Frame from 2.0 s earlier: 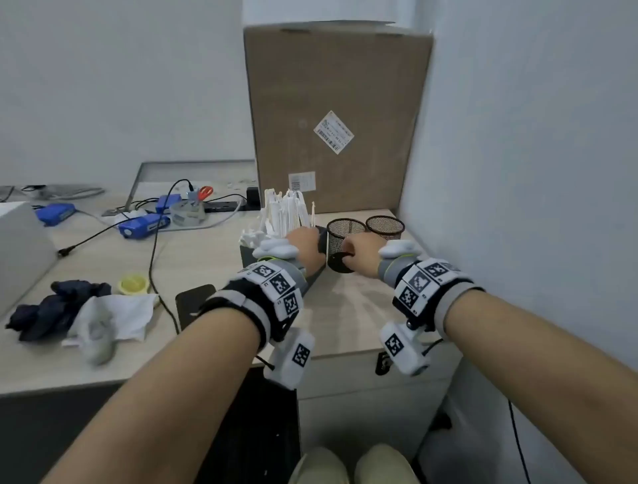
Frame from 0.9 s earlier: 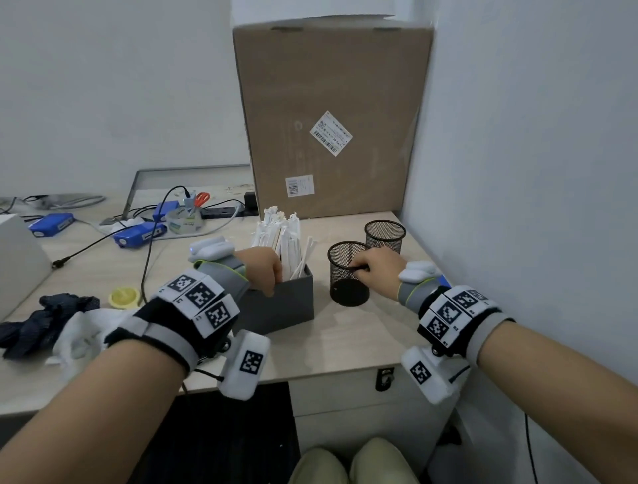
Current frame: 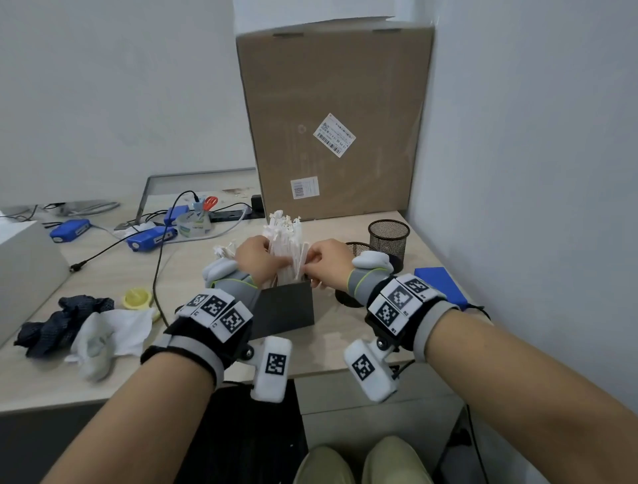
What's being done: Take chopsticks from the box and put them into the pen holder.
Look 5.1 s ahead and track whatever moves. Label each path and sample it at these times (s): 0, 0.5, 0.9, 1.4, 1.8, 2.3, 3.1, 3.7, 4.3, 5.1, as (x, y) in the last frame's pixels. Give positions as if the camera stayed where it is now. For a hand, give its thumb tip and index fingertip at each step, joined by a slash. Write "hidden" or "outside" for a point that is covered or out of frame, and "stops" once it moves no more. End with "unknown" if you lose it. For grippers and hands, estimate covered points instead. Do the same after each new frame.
bunch of paper-wrapped chopsticks: hidden (281, 249) (278, 248) (277, 247) (277, 248) (266, 246) (277, 243) (245, 184) (257, 178) (322, 193)
left hand: (291, 257)/(277, 260) (292, 262)/(282, 259) (285, 248)/(286, 257) (291, 230)/(298, 238) (287, 234)/(290, 230) (269, 227)/(277, 232) (288, 224)/(298, 220) (246, 142)/(245, 154) (245, 134)/(247, 146) (339, 160)/(334, 177)
right hand: (307, 269)/(305, 273) (298, 275)/(304, 275) (297, 252)/(306, 256) (289, 242)/(289, 237) (299, 248)/(285, 234) (290, 243)/(287, 237) (283, 219)/(285, 217) (317, 218)/(308, 223) (323, 199)/(301, 208) (366, 183)/(344, 196)

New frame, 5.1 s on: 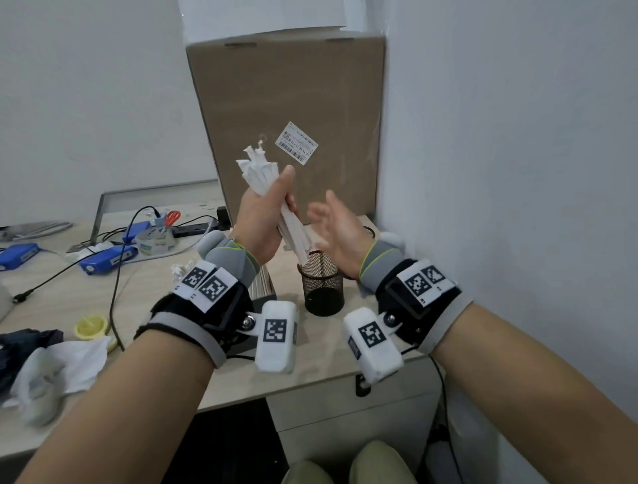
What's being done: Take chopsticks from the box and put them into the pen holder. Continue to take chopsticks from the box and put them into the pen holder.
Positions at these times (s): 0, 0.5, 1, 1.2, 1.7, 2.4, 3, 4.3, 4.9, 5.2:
bunch of paper-wrapped chopsticks: (278, 205) (309, 258) (319, 240) (323, 236) (341, 219) (326, 265) (315, 271) stops
right hand: (324, 192)/(304, 205) (264, 214)/(273, 235) (296, 212)/(298, 214) (308, 206)/(297, 210) (340, 193)/(337, 205) (314, 246)/(335, 229) (290, 262)/(288, 265) (263, 288)/(274, 287) (259, 283)/(265, 287) (261, 287)/(250, 286)

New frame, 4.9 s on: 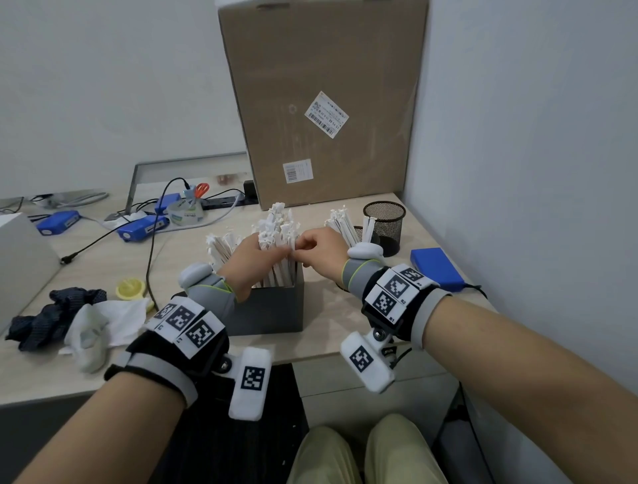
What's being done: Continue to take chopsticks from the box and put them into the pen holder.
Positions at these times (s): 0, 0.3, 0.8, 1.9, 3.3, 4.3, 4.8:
bunch of paper-wrapped chopsticks: (276, 250) (278, 249) (266, 243) (300, 199) (341, 233) (320, 203) (362, 216)
left hand: (292, 245)/(294, 233) (296, 242)/(297, 234) (271, 220)/(278, 225) (293, 164)/(298, 173) (369, 214)/(367, 198) (323, 163)/(322, 170) unknown
right hand: (289, 254)/(296, 257) (291, 258)/(280, 256) (300, 242)/(295, 237) (350, 205)/(322, 209) (303, 162)/(302, 181) (372, 195)/(335, 210) (331, 185)/(332, 192)

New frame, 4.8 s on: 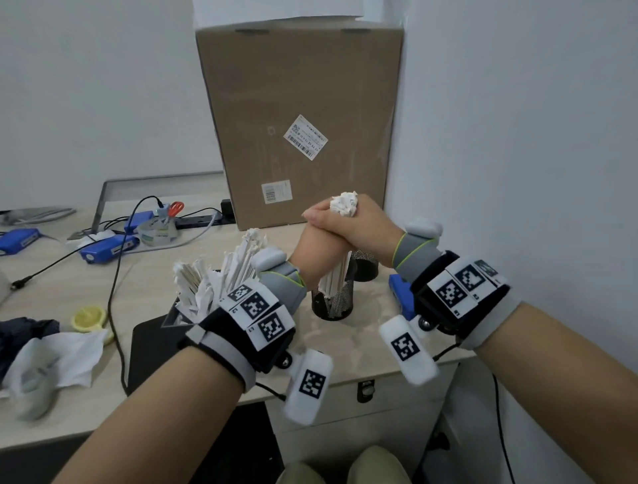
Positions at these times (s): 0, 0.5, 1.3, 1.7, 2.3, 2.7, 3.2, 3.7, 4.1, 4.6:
bunch of paper-wrapped chopsticks: (329, 274) (329, 274) (323, 256) (323, 264) hidden hidden hidden hidden hidden hidden
bunch of paper-wrapped chopsticks: (337, 245) (349, 232) (357, 233) (341, 257) (337, 255) (335, 267) stops
right hand: (305, 214)/(307, 220) (342, 192)/(342, 210) (353, 198)/(352, 210) (324, 225)/(332, 234) (319, 228)/(325, 221) (327, 217)/(325, 215) (322, 232)/(343, 217) (331, 267)/(331, 249) (332, 261)/(338, 251) (327, 250)/(338, 213)

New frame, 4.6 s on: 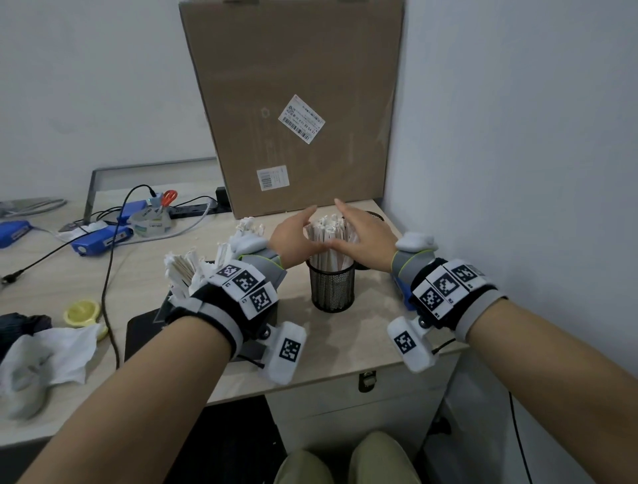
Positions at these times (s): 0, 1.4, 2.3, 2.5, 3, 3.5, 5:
bunch of paper-wrapped chopsticks: (332, 254) (307, 266) stops
bunch of paper-wrapped chopsticks: hidden (238, 265) (226, 258) (224, 250) (213, 248) (216, 245) (282, 181)
left hand: (329, 242)/(314, 207) (246, 261)/(227, 247) (235, 255)/(225, 259) (234, 243)/(230, 234) (226, 232)/(230, 235) (228, 231)/(235, 236) (214, 211)/(233, 226)
right hand: (326, 238)/(337, 199) (261, 276)/(276, 285) (259, 274)/(274, 283) (261, 275)/(276, 286) (238, 258)/(259, 246) (197, 271)/(212, 261) (277, 175)/(280, 184)

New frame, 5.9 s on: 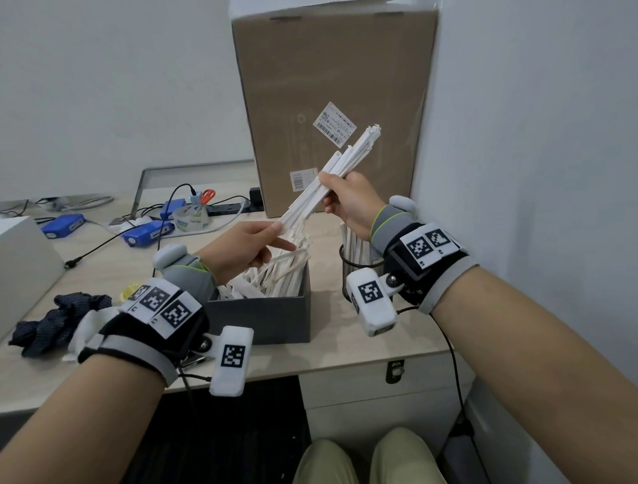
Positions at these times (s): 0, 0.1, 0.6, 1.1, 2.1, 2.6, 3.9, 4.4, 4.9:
bunch of paper-wrapped chopsticks: (327, 182) (327, 183) (303, 191) (300, 201) (304, 223) (277, 199) (336, 205) (326, 197) (390, 182)
left hand: (280, 223)/(290, 231) (281, 221)/(290, 228) (317, 212)/(312, 212) (307, 211)/(305, 229) (329, 220)/(314, 240) (297, 184)/(296, 207) (359, 216)/(354, 232) (350, 201)/(348, 220) (395, 222)/(382, 208)
right hand: (320, 176)/(318, 183) (322, 177)/(319, 183) (296, 185)/(294, 192) (294, 161)/(305, 164) (304, 130)/(290, 169) (340, 133)/(325, 150) (280, 136)/(305, 161) (319, 116)/(337, 115) (379, 144)/(375, 160)

